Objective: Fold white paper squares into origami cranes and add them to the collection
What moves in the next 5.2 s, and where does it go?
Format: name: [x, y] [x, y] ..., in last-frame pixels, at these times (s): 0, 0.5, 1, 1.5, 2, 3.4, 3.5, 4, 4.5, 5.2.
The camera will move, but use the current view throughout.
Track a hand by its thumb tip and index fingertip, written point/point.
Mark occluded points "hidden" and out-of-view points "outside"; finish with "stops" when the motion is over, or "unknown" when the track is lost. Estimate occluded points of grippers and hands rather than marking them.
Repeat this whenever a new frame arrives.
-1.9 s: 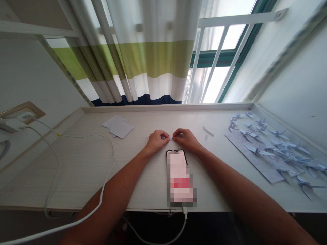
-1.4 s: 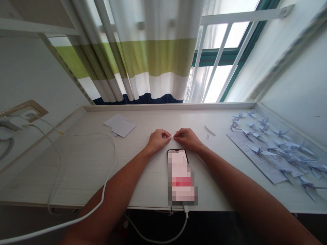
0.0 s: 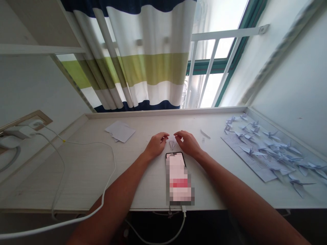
left hand: [166, 139]/[171, 137] [169, 143]/[171, 143] [172, 144]/[173, 146] [172, 144]/[172, 146] [171, 146]/[172, 148] [172, 144]/[172, 142] [172, 144]/[171, 142] [170, 144]/[171, 142] [167, 144]/[172, 143] [170, 146]/[173, 140]
right hand: [176, 137]/[173, 136] [173, 144]/[171, 143] [174, 144]/[171, 145] [173, 144]/[172, 146] [175, 145]/[173, 146] [174, 143]/[173, 141] [174, 143]/[173, 141] [176, 144]/[172, 140] [177, 145]/[171, 143] [175, 140]/[173, 141]

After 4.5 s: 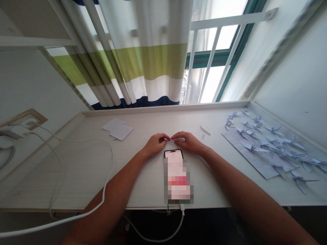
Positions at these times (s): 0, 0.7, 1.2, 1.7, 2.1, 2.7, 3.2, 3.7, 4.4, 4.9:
left hand: [166, 141]/[171, 140] [169, 143]/[172, 137] [169, 141]/[170, 140] [170, 140]/[172, 141] [171, 143]/[173, 144] [169, 140]/[171, 141] [170, 140]/[171, 142] [170, 140]/[171, 140] [172, 139]/[170, 140] [168, 139]/[169, 137]
right hand: [176, 142]/[170, 140] [174, 137]/[172, 138] [173, 139]/[175, 142] [174, 143]/[171, 143] [173, 142]/[171, 143] [173, 139]/[172, 139] [173, 141]/[171, 140] [173, 139]/[171, 140] [172, 139]/[171, 140] [177, 137]/[171, 133]

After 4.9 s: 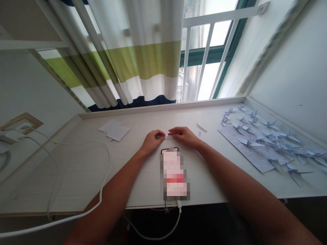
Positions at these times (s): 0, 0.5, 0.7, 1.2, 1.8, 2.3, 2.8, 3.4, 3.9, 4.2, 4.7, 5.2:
left hand: [165, 137]/[166, 136] [163, 136]/[163, 137] [165, 139]/[167, 139] [167, 144]/[169, 144] [165, 141]/[166, 143] [164, 139]/[165, 140] [165, 141]/[165, 137] [164, 141]/[165, 136] [165, 141]/[167, 138] [167, 138]/[165, 135] [167, 132]/[168, 134] [168, 134]/[168, 136]
right hand: [173, 135]/[167, 132] [170, 141]/[166, 139] [169, 142]/[167, 141] [170, 142]/[168, 143] [168, 140]/[166, 142] [167, 137]/[165, 134] [167, 139]/[165, 135] [167, 139]/[164, 135] [168, 139]/[167, 137] [168, 135]/[167, 130] [167, 131]/[169, 128] [167, 131]/[166, 132]

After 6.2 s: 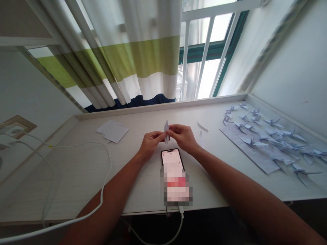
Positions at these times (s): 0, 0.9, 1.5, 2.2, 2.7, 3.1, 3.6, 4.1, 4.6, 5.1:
left hand: [168, 134]/[169, 135] [168, 133]/[168, 130] [168, 133]/[170, 133] [165, 130]/[167, 130] [167, 132]/[164, 131] [166, 132]/[166, 131] [165, 130]/[163, 129] [166, 130]/[163, 131] [165, 129]/[163, 129] [165, 129]/[163, 126]

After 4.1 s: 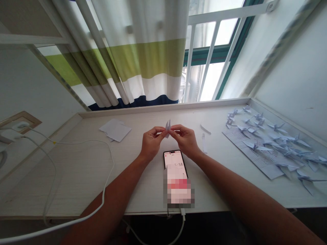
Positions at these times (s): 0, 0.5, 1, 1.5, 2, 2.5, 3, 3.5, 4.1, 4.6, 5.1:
folded white origami paper: [168, 128] [167, 128] [167, 130] [168, 134] [163, 134] [162, 136] [163, 136] [163, 137] [164, 138] [164, 139] [168, 138]
left hand: [170, 131]/[167, 131] [168, 130]/[166, 130] [169, 130]/[167, 127] [171, 133]/[169, 135] [166, 133]/[164, 134] [165, 133]/[165, 135] [167, 134]/[165, 138] [167, 134]/[165, 138] [168, 136]/[166, 139] [167, 137]/[166, 140] [169, 135]/[167, 139]
right hand: [168, 131]/[169, 130] [168, 130]/[167, 130] [168, 131]/[170, 126] [168, 131]/[169, 132] [165, 141]/[163, 136] [165, 145]/[163, 142] [165, 143]/[163, 143] [166, 143]/[162, 142] [165, 148]/[162, 146] [166, 147]/[164, 147] [168, 133]/[171, 136]

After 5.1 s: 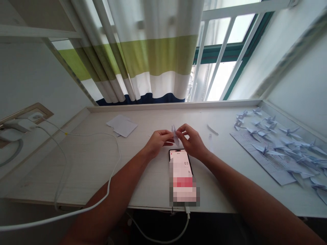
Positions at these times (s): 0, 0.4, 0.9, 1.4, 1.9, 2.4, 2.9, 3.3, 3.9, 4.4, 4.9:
folded white origami paper: [175, 136] [179, 136] [177, 135] [177, 134] [177, 133] [171, 126] [175, 129] [174, 129] [174, 126] stops
left hand: [177, 133]/[174, 137] [179, 133]/[179, 137] [181, 133]/[179, 135] [180, 134]/[177, 135] [180, 134]/[179, 136] [173, 127]/[172, 131] [177, 132]/[175, 132] [176, 132]/[170, 129] [175, 128]/[169, 129] [178, 132]/[176, 128] [176, 131]/[173, 129]
right hand: [176, 131]/[178, 134] [178, 128]/[180, 132] [178, 128]/[182, 130] [176, 131]/[178, 134] [177, 130]/[176, 134] [172, 134]/[172, 136] [176, 132]/[175, 129] [175, 134]/[175, 128] [176, 131]/[173, 129] [177, 129]/[176, 127] [177, 130]/[176, 128]

